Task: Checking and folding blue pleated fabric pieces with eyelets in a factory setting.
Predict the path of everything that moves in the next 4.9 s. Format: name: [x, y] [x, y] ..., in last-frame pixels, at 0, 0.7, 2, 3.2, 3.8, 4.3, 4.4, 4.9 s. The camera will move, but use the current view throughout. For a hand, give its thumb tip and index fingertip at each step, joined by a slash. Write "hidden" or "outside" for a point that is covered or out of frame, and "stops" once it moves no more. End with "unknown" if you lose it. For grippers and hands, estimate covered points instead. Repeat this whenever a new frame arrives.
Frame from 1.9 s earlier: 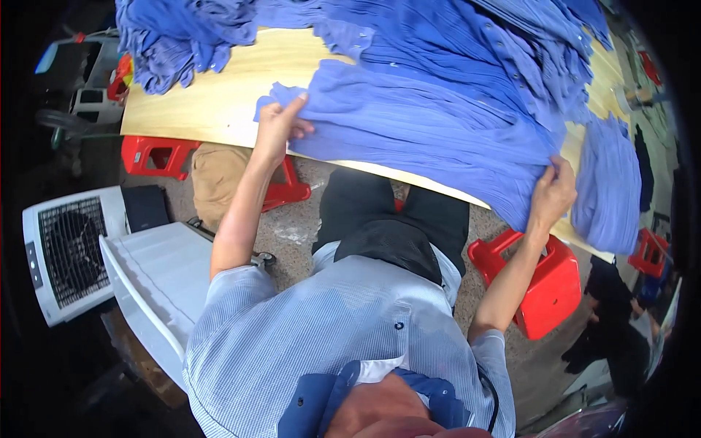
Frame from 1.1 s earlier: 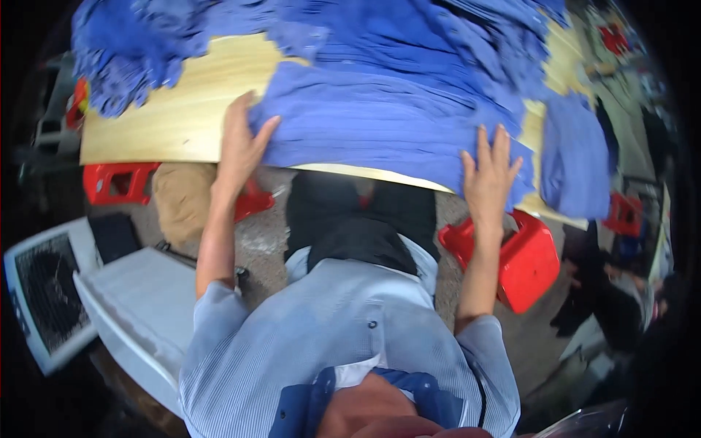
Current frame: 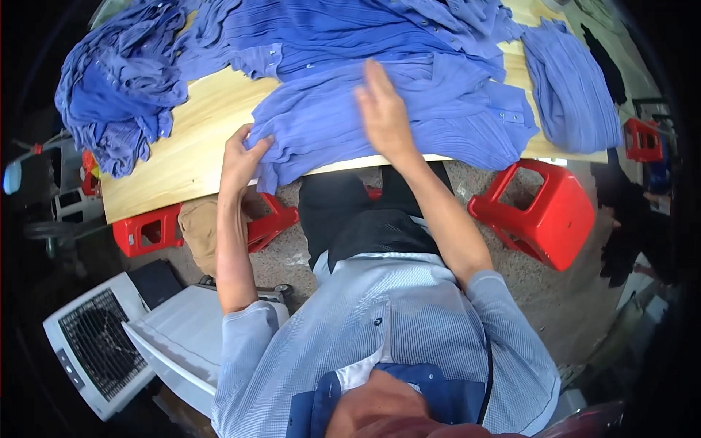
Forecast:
blue pleated cardigan: [389, 115] [366, 116] [497, 110] [474, 122] [475, 142] [567, 175] [608, 160] [584, 97]
left hand: [270, 139]/[267, 131] [271, 139]/[263, 134] [449, 74]/[437, 56] [438, 123]/[423, 69] [455, 137]/[468, 107] [513, 174]/[518, 136] [566, 155]/[560, 121] [570, 88]/[562, 85]
right hand: [358, 90]/[368, 62] [297, 148]/[310, 90] [478, 101]/[463, 79] [474, 128]/[517, 113] [475, 131]/[516, 130] [560, 160]/[567, 144] [604, 130]/[605, 105] [561, 30]/[564, 33]

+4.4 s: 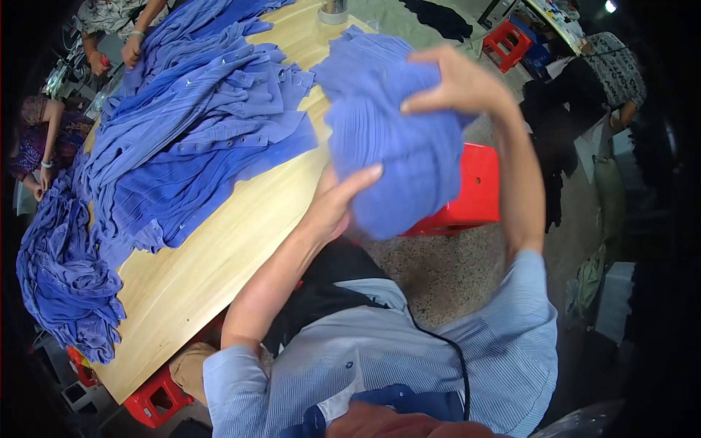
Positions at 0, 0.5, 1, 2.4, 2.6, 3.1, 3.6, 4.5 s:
blue pleated cardigan: [396, 151] [393, 90] [393, 94] [387, 78] stops
blue pleated cardigan with eyelets: [164, 112] [164, 112] [164, 112] [139, 134] [147, 142] [163, 137] [210, 228] [245, 223]
left hand: [378, 170]/[371, 137] [382, 89]/[378, 91] [370, 85]/[370, 95] [175, 229]/[148, 217] [155, 185]/[134, 156] [115, 166]/[111, 141] [166, 284]/[161, 273] [196, 287]/[181, 277]
right hand: [405, 112]/[401, 84] [353, 41]/[363, 37] [354, 53]/[352, 25] [208, 106]/[196, 91] [222, 153]/[204, 147] [224, 144]/[213, 138] [302, 206]/[278, 203] [333, 200]/[310, 182]

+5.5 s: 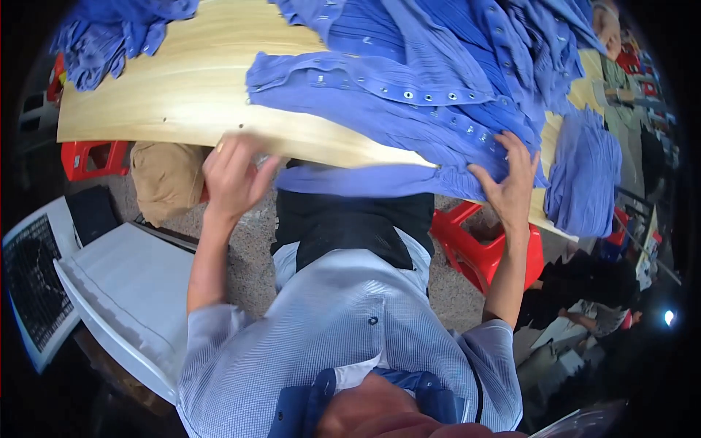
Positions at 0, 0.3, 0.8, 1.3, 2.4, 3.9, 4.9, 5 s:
blue pleated cardigan with eyelets: [400, 115] [413, 112] [381, 123] [366, 116] [378, 119] [423, 121] [407, 123] [406, 124]
left hand: [277, 154]/[263, 147] [325, 106]/[316, 84] [294, 111]/[290, 91] [288, 125]/[276, 108] [263, 78]/[256, 70] [472, 133]/[484, 136] [333, 69]/[343, 66] [314, 70]/[326, 64]
right hand: [475, 166]/[498, 138] [475, 170]/[504, 136] [478, 107]/[485, 89] [493, 130]/[495, 122] [499, 155]/[515, 149] [543, 156]/[546, 148] [512, 160]/[514, 154] [513, 158]/[515, 153]

